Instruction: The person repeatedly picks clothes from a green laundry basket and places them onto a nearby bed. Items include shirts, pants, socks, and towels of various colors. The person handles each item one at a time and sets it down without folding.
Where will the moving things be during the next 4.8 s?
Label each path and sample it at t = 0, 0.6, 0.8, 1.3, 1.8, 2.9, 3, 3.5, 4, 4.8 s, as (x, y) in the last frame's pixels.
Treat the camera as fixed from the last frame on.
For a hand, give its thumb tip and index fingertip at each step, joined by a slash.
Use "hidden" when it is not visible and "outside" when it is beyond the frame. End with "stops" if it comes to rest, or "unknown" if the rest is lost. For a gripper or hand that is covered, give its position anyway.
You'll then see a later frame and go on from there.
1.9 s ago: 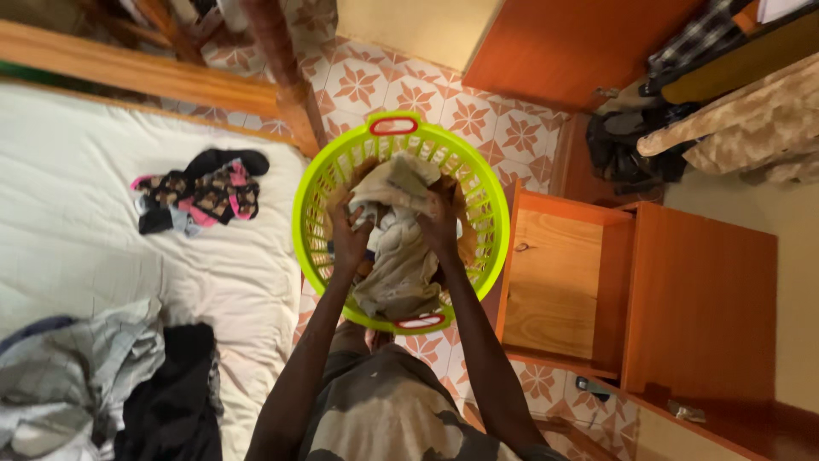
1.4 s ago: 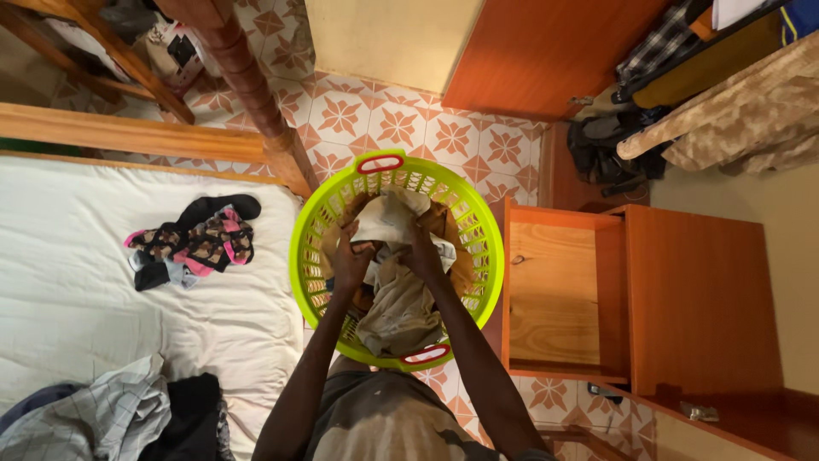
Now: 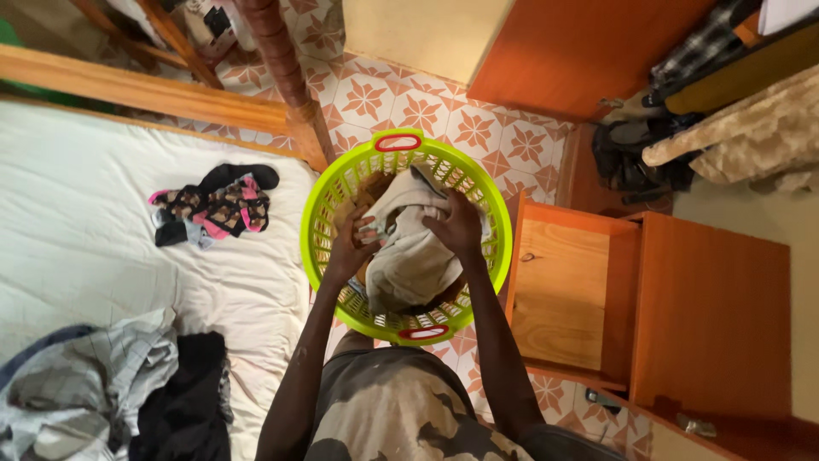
cream sweatshirt: (412, 239) (367, 199) (326, 232) (216, 340) outside outside outside outside outside outside
left hand: (384, 245)/(366, 208) (370, 296)/(297, 261) (333, 327)/(265, 313) outside outside outside outside outside outside outside
right hand: (424, 221)/(443, 188) (395, 257)/(393, 219) (362, 303)/(348, 258) (235, 458)/(195, 426) outside outside outside outside outside outside

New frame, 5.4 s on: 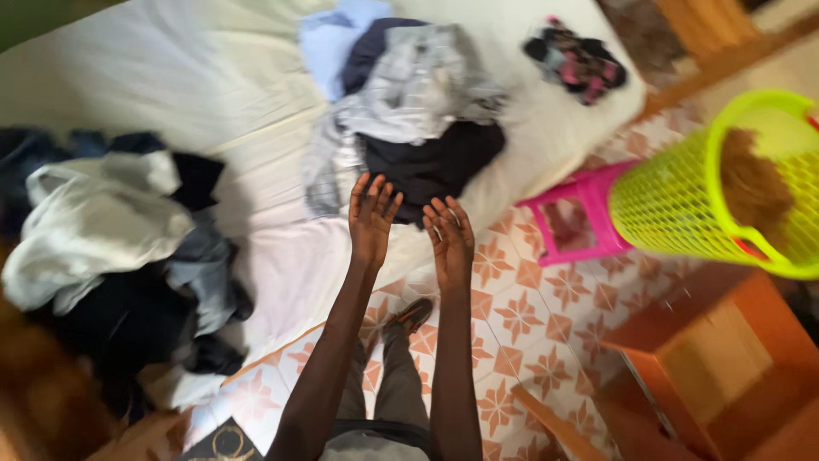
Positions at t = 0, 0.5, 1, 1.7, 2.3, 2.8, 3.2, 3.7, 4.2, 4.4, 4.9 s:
mustard hoodie with navy lining: (755, 186) (755, 186) (755, 186) (755, 186) (755, 186) (755, 186) (806, 142) (770, 146) (815, 134) outside outside
left hand: (372, 193)/(367, 175) (589, 247)/(587, 226) (712, 287)/(712, 264) (772, 166)/(764, 151) (769, 113)/(759, 102) (772, 103)/(768, 95) (741, 117)/(730, 113) (743, 119)/(736, 116) (779, 150)/(798, 100) (808, 153)/outside outside
right hand: (447, 218)/(448, 200) (646, 289)/(653, 274) (769, 339)/(773, 322) outside outside outside (770, 150)/(780, 144) (743, 156)/(748, 158) (817, 138)/(811, 139) outside outside

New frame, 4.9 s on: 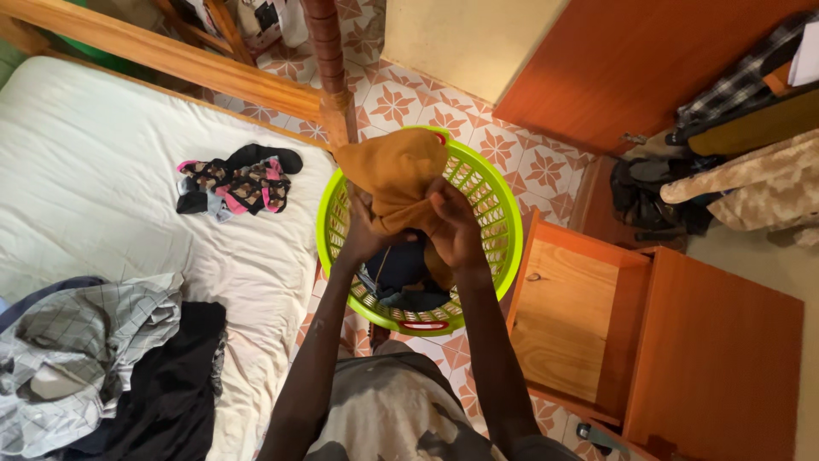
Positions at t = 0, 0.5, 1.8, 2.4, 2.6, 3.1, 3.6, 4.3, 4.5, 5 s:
mustard hoodie with navy lining: (397, 182) (391, 212) (177, 300) outside outside outside outside outside outside outside
left hand: (414, 235)/(349, 171) (370, 217)/(359, 193) (227, 339)/(103, 322) outside outside outside outside outside outside outside
right hand: (439, 194)/(435, 198) (445, 183)/(435, 177) (237, 257)/(199, 238) outside outside outside outside outside outside outside

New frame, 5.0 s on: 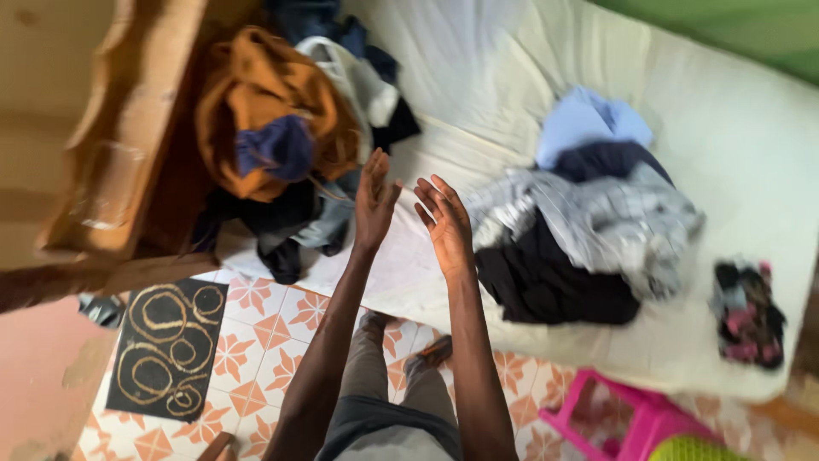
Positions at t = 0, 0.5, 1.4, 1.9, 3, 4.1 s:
left hand: (399, 179)/(378, 149) (490, 276)/(493, 249) outside outside outside outside
right hand: (440, 194)/(434, 176) (557, 330)/(558, 307) outside outside outside outside

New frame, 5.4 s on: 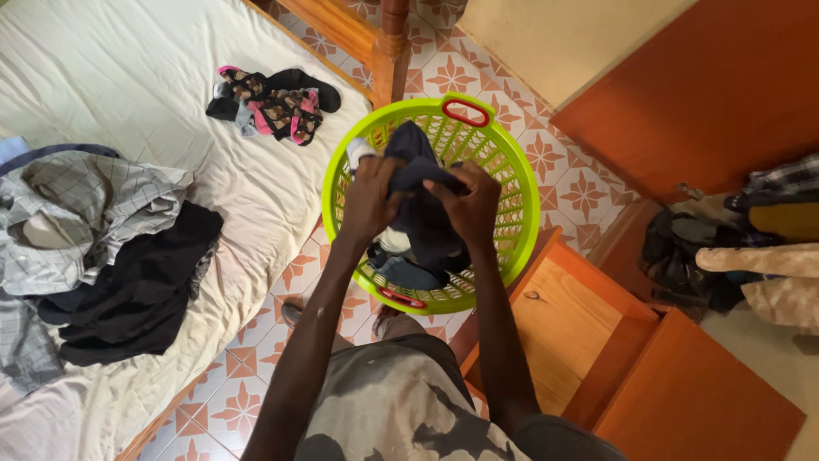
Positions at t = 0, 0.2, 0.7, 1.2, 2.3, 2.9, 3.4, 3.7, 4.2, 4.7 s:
dark navy trousers: (420, 199) (422, 207) (397, 167) (343, 165) (219, 281) outside outside outside outside outside
left hand: (407, 196)/(404, 158) (392, 190)/(413, 153) (390, 161)/(381, 161) (296, 183)/(282, 192) (303, 328)/(220, 281) (162, 422)/(119, 437) outside outside outside outside
right hand: (427, 182)/(442, 176) (428, 189)/(441, 174) (409, 246)/(434, 154) (419, 211)/(421, 194) (177, 320)/(195, 310) outside outside outside outside outside

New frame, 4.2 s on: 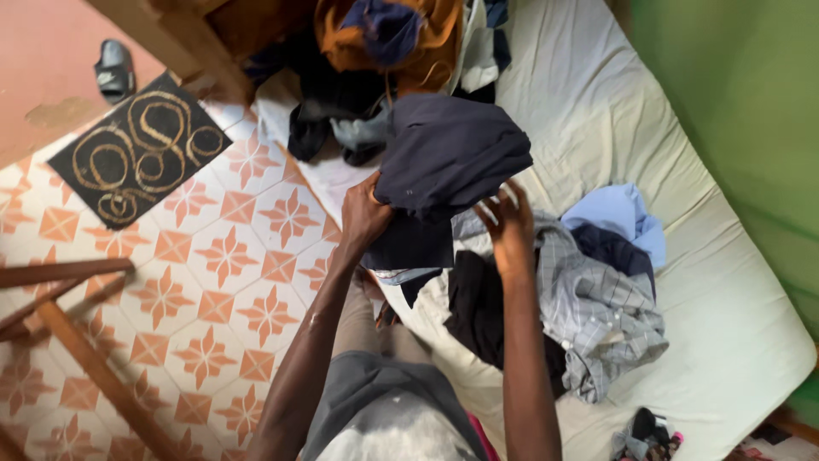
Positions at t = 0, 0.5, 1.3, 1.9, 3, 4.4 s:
dark navy trousers: (442, 173) (491, 84) outside outside hidden hidden
left hand: (400, 192)/(390, 164) (471, 110)/(455, 96) (446, 65)/(431, 37) (488, 231)/(495, 209) outside outside
right hand: (508, 200)/(505, 184) (504, 147)/(519, 135) (473, 103)/(478, 97) (485, 286)/(493, 278) outside outside

